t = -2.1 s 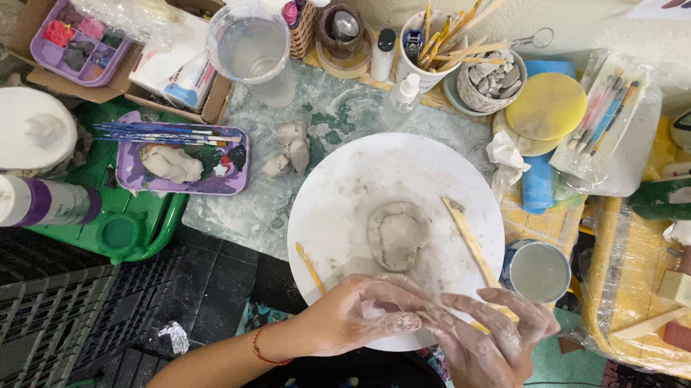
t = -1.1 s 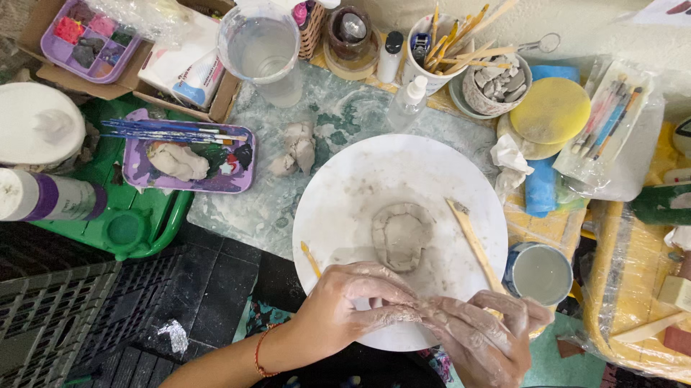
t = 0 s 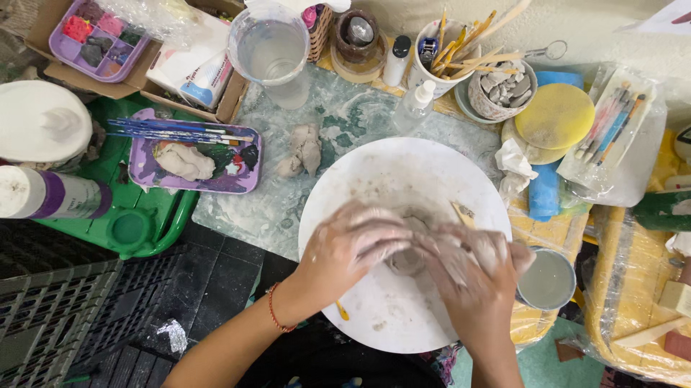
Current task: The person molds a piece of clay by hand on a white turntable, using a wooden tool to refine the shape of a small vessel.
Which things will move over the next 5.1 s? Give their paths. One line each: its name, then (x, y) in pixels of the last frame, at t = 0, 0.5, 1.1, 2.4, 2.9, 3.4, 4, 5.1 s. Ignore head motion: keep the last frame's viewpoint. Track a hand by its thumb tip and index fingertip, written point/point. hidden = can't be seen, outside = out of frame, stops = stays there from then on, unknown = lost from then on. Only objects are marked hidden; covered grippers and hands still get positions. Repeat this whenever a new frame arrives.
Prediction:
small strip of gray clay: (416, 237) (412, 215) (412, 211) hidden hidden hidden hidden hidden
left hand: (401, 248)/(404, 236) (400, 226)/(398, 216) (404, 223)/(403, 206) (379, 265)/(414, 217) (355, 265)/(394, 213) (361, 262)/(371, 195) (365, 269)/(371, 203) (351, 248)/(361, 195)
right hand: (425, 256)/(426, 237) (421, 229)/(428, 216) (418, 225)/(430, 207) (436, 267)/(430, 238) (437, 280)/(442, 247) (390, 278)/(404, 231) (390, 279)/(406, 236) (469, 237)/(490, 221)

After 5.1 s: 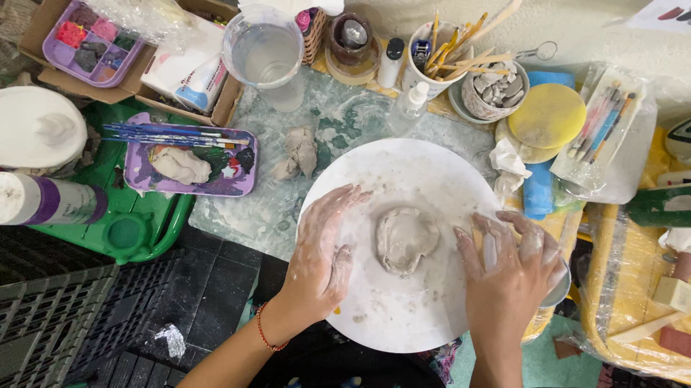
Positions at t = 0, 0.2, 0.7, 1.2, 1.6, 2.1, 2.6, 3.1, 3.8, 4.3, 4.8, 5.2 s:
flat wooden modeling knife: hidden hidden (484, 314) (472, 302) (488, 276) (397, 178) (374, 186) stops
left hand: (344, 250)/(354, 196) (347, 254)/(356, 201) (461, 333)/(452, 305) (455, 323)/(450, 309) (454, 298)/(454, 280) (389, 182)/(389, 154) (384, 273)/(386, 233) (375, 280)/(372, 228) (354, 276)/(358, 225) (350, 276)/(358, 225) (351, 279)/(357, 226) (346, 302)/(368, 262)
right hand: (461, 237)/(481, 221) (458, 240)/(474, 225) (469, 315)/(499, 306) (488, 286)/(499, 281) (571, 289)/(568, 285) (501, 273)/(512, 273) (464, 273)/(472, 264) (432, 263)/(434, 249) (389, 245)/(394, 230) (401, 264)/(408, 241) (401, 274)/(398, 253) (393, 270)/(398, 256)

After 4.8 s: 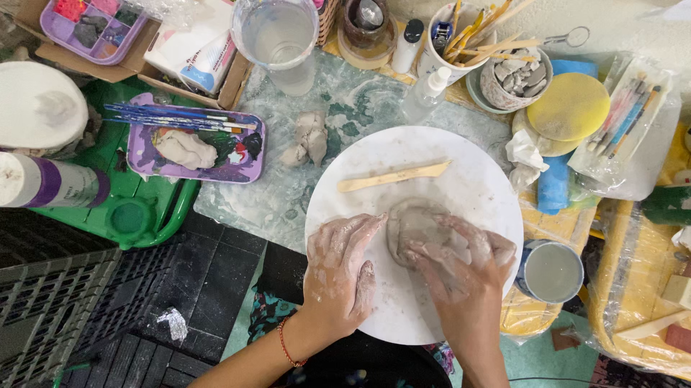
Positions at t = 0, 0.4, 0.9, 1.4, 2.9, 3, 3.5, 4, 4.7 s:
thin yellow sculpting tool: (329, 236) (329, 236) (329, 236) (329, 236) (329, 236) (329, 236) (329, 236) (352, 239) (522, 283)
left hand: (368, 270)/(377, 217) (362, 293)/(388, 254) (364, 303)/(384, 262) (360, 291)/(373, 261) (365, 293)/(371, 283) (364, 294)/(373, 279) (349, 280)/(349, 268) (322, 253)/(316, 213) (389, 238)/(406, 198)
right hand: (420, 266)/(418, 245) (410, 262)/(417, 249) (406, 287)/(408, 258) (400, 290)/(403, 262) (396, 280)/(400, 249) (417, 272)/(415, 249) (425, 260)/(434, 223) (380, 272)/(388, 252) (514, 282)/(510, 268)

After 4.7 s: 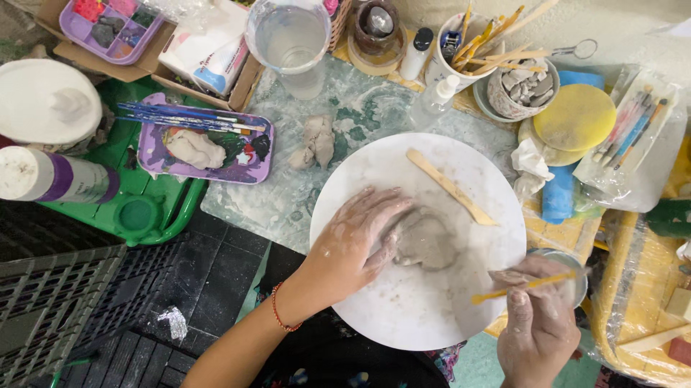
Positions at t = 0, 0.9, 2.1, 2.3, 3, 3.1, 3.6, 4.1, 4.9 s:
thin yellow sculpting tool: (525, 286) (463, 249) (457, 243) (458, 244) (457, 250) (451, 247) (450, 262) (440, 280) (446, 270)
left hand: (393, 239)/(410, 199) (401, 217)/(420, 184) (390, 212)/(414, 151) (392, 212)/(416, 151) (392, 202)/(410, 161) (395, 200)/(409, 174) (371, 231)/(384, 188) (374, 215)/(382, 188) (383, 195)/(400, 177)
right hand: (515, 286)/(512, 273) (457, 257)/(467, 249) (448, 256)/(458, 248) (450, 255)/(461, 248) (446, 253)/(456, 247) (442, 252)/(452, 247) (435, 251)/(444, 245) (431, 243)/(439, 238) (443, 224)/(444, 212)

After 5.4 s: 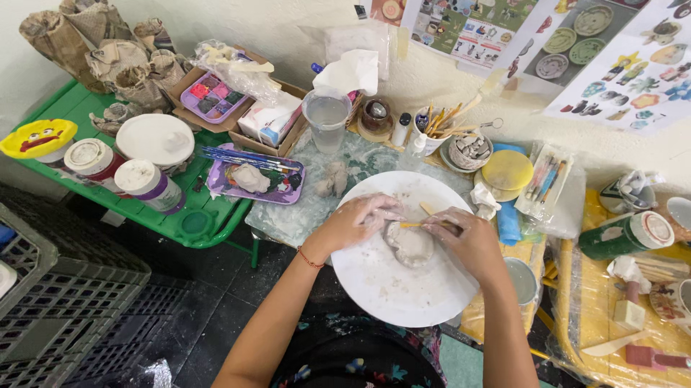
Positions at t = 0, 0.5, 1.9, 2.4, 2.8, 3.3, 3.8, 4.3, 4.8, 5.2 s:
thin yellow sculpting tool: (425, 225) (430, 230) (426, 230) (418, 233) (416, 246) (414, 247) (434, 246) (436, 234) (435, 234) (444, 240)
left hand: (378, 220)/(397, 206) (376, 236)/(386, 204) (377, 233)/(384, 188) (377, 231)/(385, 190) (376, 249)/(369, 203) (377, 257)/(373, 212) (380, 251)/(381, 215) (369, 240)/(375, 216) (368, 244)/(372, 220) (364, 243)/(368, 219)
right hand: (427, 229)/(430, 223) (432, 233)/(433, 226) (427, 235)/(432, 226) (421, 238)/(425, 232) (416, 252)/(421, 245) (414, 250)/(422, 243) (433, 251)/(440, 251) (436, 239)/(441, 234) (436, 237)/(442, 233) (444, 245)/(448, 239)

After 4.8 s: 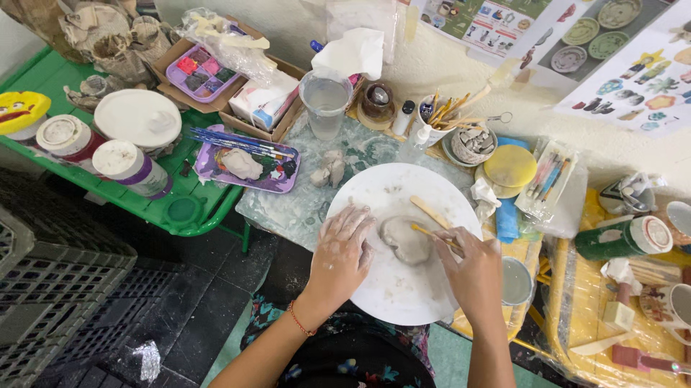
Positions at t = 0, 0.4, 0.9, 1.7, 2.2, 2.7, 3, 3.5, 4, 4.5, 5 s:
thin yellow sculpting tool: (436, 237) (445, 243) (436, 228) (437, 227) (427, 237) (423, 228) (423, 227) (414, 226) (410, 234) (408, 232) (426, 234)
left hand: (366, 245)/(371, 220) (362, 244)/(368, 219) (370, 250)/(376, 222) (370, 249)/(376, 213) (371, 243)/(375, 215) (373, 246)/(386, 211) (376, 243)/(385, 214) (370, 236)/(374, 201) stops
right hand: (437, 240)/(444, 237) (445, 249)/(449, 243) (435, 233)/(440, 227) (436, 232)/(442, 225) (426, 241)/(436, 235) (422, 234)/(427, 225) (423, 231)/(426, 226) (417, 235)/(419, 227) (405, 239)/(413, 241) (408, 238)/(418, 237) (426, 237)/(431, 233)

